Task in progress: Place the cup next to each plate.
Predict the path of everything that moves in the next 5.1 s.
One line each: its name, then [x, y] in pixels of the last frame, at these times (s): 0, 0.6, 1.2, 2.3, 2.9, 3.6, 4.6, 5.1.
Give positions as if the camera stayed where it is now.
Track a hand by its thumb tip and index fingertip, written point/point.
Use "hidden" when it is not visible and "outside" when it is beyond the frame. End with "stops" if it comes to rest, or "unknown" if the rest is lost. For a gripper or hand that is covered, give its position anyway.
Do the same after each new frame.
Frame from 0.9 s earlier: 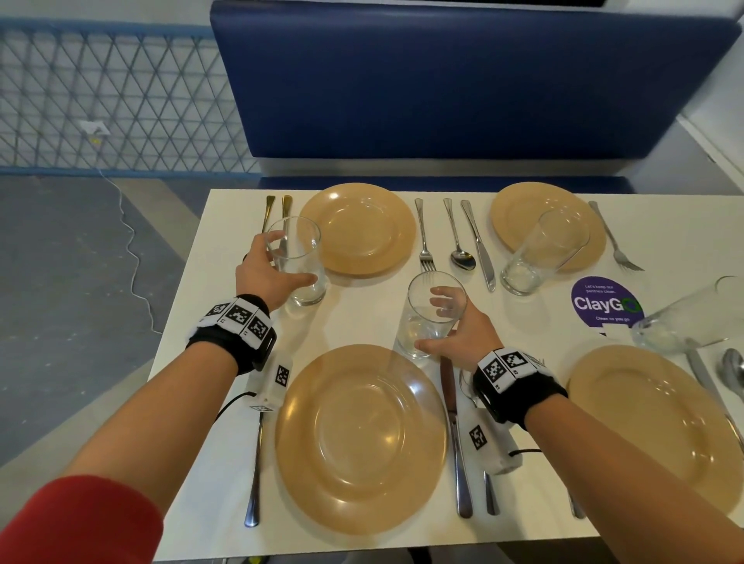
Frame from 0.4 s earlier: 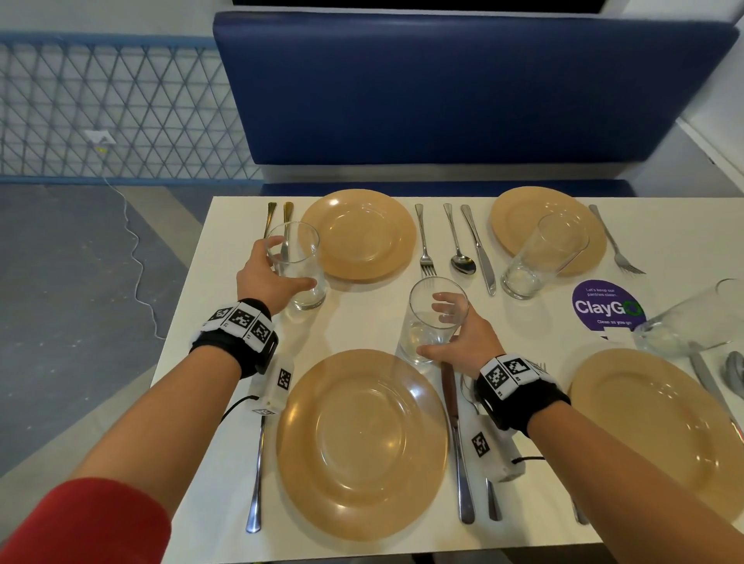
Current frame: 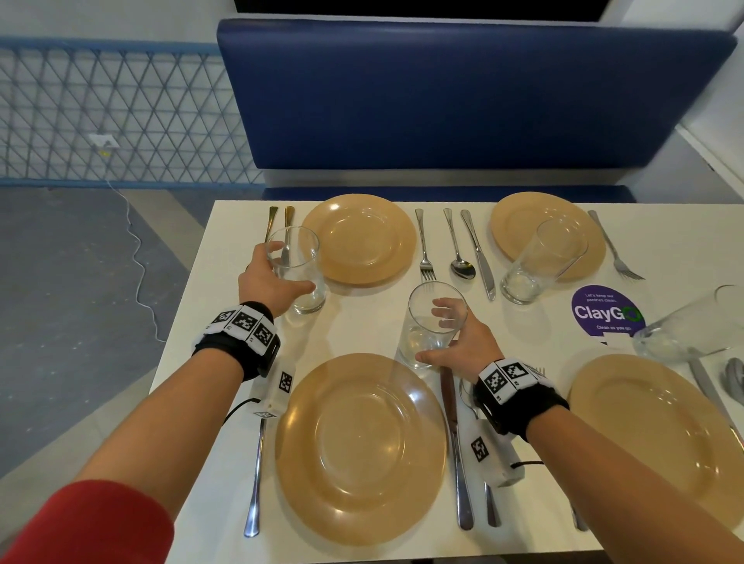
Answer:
clear drinking glass: [543, 261] [543, 261] [552, 257] [526, 263] [525, 264] [531, 266] [541, 269] [541, 269]
left hand: [314, 282]/[281, 247] [343, 287]/[293, 262] [605, 292]/[540, 251] [562, 273]/[517, 248] [564, 270]/[515, 242] [566, 272]/[518, 243] [560, 239]/[515, 231] [503, 231]/[474, 214]
right hand: [416, 357]/[432, 304] [448, 363]/[469, 291] [673, 366]/[705, 380] [692, 345]/[720, 307] [691, 347]/[717, 309] [694, 347]/[721, 310] [718, 316]/outside [582, 290]/[593, 257]

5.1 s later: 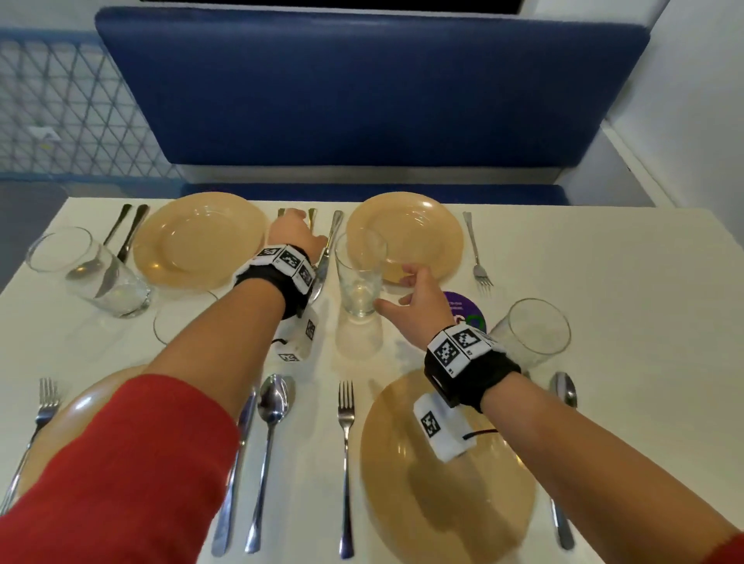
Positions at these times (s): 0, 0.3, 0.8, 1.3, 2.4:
left hand: [324, 234]/[300, 215] [328, 221]/[315, 220] [331, 233]/[323, 233] stops
right hand: [374, 299]/[403, 263] [341, 292]/[383, 250] [344, 286]/[377, 248] stops

